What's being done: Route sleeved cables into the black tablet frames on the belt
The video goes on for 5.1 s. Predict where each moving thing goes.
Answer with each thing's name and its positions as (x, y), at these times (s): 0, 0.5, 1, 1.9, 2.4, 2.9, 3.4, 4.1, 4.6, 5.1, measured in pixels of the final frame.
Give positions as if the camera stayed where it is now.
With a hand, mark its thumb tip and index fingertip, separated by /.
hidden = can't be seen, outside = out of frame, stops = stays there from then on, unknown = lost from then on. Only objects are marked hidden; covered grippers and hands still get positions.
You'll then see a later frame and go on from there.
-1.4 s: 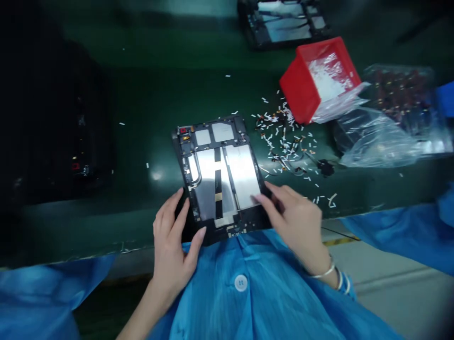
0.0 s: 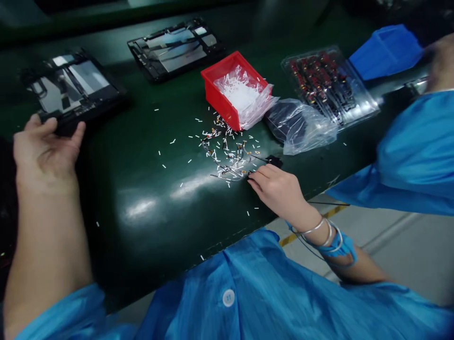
black tablet frame: (72, 90) outside stops
black tablet frame: (176, 49) (176, 49) (176, 49) (176, 49) (176, 49) (176, 49) (176, 49) (176, 49) (115, 44) (119, 127)
thin black sleeved cable: hidden hidden hidden (209, 176) (187, 199) (187, 195) (191, 177) (196, 147) (235, 133) (230, 151)
left hand: (44, 92)/(66, 83) (241, 202)/(242, 170) (227, 183)/(239, 161) (226, 165)/(230, 178) (200, 151)/(204, 140) (204, 155)/(208, 128) (168, 122)/(160, 98) (204, 144)/(212, 131) (109, 62)/(91, 65) (126, 165)/(116, 171)
right hand: (251, 178)/(252, 183) (259, 182)/(257, 185) (286, 169)/(286, 174) (228, 161)/(223, 164) (227, 116)/(218, 117) (224, 127)/(220, 134) (226, 196)/(214, 192) (211, 153)/(199, 153) (241, 140)/(226, 141) (226, 145)/(230, 151)

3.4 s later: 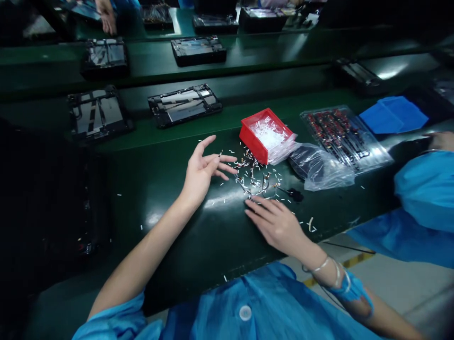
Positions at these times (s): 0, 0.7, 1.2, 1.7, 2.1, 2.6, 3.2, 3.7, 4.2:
black tablet frame: (184, 105) (184, 105) (189, 100) (182, 154) (204, 217) stops
thin black sleeved cable: (238, 199) (245, 179) (273, 175) (269, 185) (194, 238) (175, 226) (176, 222) (179, 219) (179, 216)
left hand: (226, 157)/(217, 138) (250, 176)/(250, 165) (181, 109)/(173, 112) (182, 181)/(174, 185) (226, 324)/(238, 303) (168, 253)/(177, 232) (163, 252)/(177, 231) (183, 249)/(183, 227) (186, 250)/(189, 228)
right hand: (255, 220)/(244, 215) (251, 182)/(242, 181) (277, 176)/(266, 175) (264, 178)/(267, 183) (196, 219)/(203, 213) (178, 213)/(181, 209) (178, 209)/(182, 207) stops

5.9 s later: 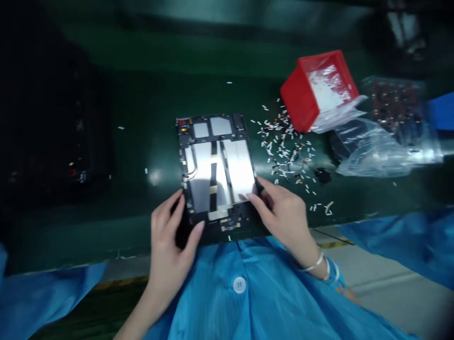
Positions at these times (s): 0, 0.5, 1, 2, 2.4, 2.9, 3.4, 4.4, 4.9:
black tablet frame: (217, 177) (214, 86) (196, 36) (196, 36) (196, 36) (196, 36) (196, 36) hidden hidden
left hand: (193, 221)/(187, 192) (186, 120)/(172, 96) unknown
right hand: (251, 192)/(254, 178) (294, 192)/(296, 176) (323, 199)/(320, 191) (326, 193)/(324, 196) (307, 195)/(301, 198) (306, 205)/(299, 194) (306, 203)/(298, 194) (336, 187)/(331, 182) (308, 202)/(304, 195)

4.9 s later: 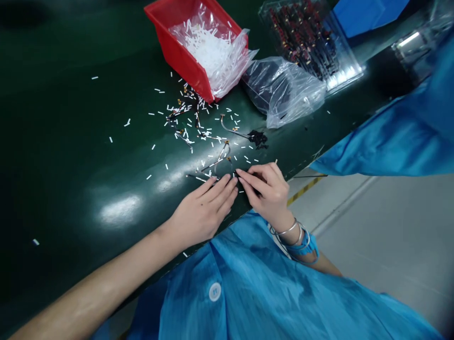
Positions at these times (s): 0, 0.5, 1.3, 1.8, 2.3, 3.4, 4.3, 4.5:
left hand: (228, 209)/(237, 191) (228, 208)/(236, 189) (237, 194)/(237, 172) (240, 199)/(243, 181) (248, 194)/(248, 168) (237, 201)/(241, 183) stops
right hand: (243, 178)/(236, 173) (245, 186)/(232, 174) (270, 144)/(266, 147) (265, 156)/(262, 158) (247, 150)/(244, 155) (271, 148)/(267, 150) (265, 157)/(264, 161) (257, 162)/(256, 166)

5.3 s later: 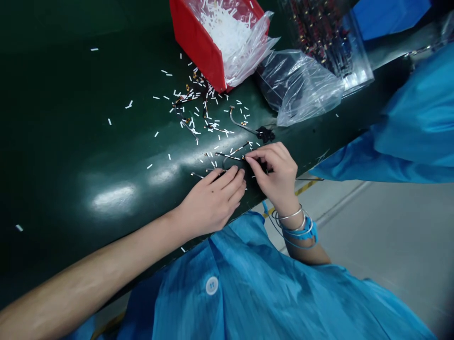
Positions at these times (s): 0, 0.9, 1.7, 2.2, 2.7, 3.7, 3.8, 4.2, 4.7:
thin black sleeved cable: hidden hidden hidden (232, 148) (184, 122) (155, 109) (157, 111) (152, 72) (214, 68)
left hand: (241, 202)/(245, 183) (238, 199)/(244, 178) (238, 199)/(244, 178) (212, 135)/(226, 163) (200, 131)/(207, 118) (157, 118)/(150, 35) (159, 121)/(150, 39) (163, 114)/(170, 83) outside
right hand: (249, 157)/(246, 162) (253, 165)/(239, 157) (246, 160)/(245, 165) (262, 144)/(249, 150) (186, 103)/(177, 112) (149, 98)/(165, 120) (163, 92)/(173, 115) (190, 43)/(156, 28) (226, 68)/(209, 51)

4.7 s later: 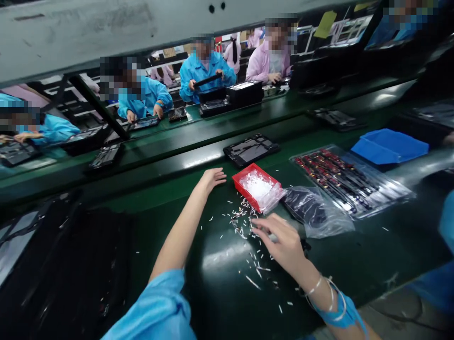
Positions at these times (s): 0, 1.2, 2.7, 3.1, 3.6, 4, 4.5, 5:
black tablet frame: (251, 149) (183, 199) (201, 279) stops
thin black sleeved cable: (251, 228) (266, 234) (167, 288) (169, 286) (171, 276) (172, 272) (172, 273) (175, 284)
left hand: (221, 166)/(222, 167) (173, 222)/(171, 219) (158, 328)/(173, 298) (174, 325)/(176, 292) (183, 324)/(182, 289) (186, 326)/(185, 288) (186, 326)/(186, 289) (176, 300)/(175, 271)
right hand: (256, 226)/(249, 224) (265, 224)/(261, 227) (176, 274)/(179, 273) (176, 271)/(181, 271) (179, 269)/(181, 271) (180, 263)/(181, 263) (179, 263)/(181, 262) (207, 268)/(210, 259)

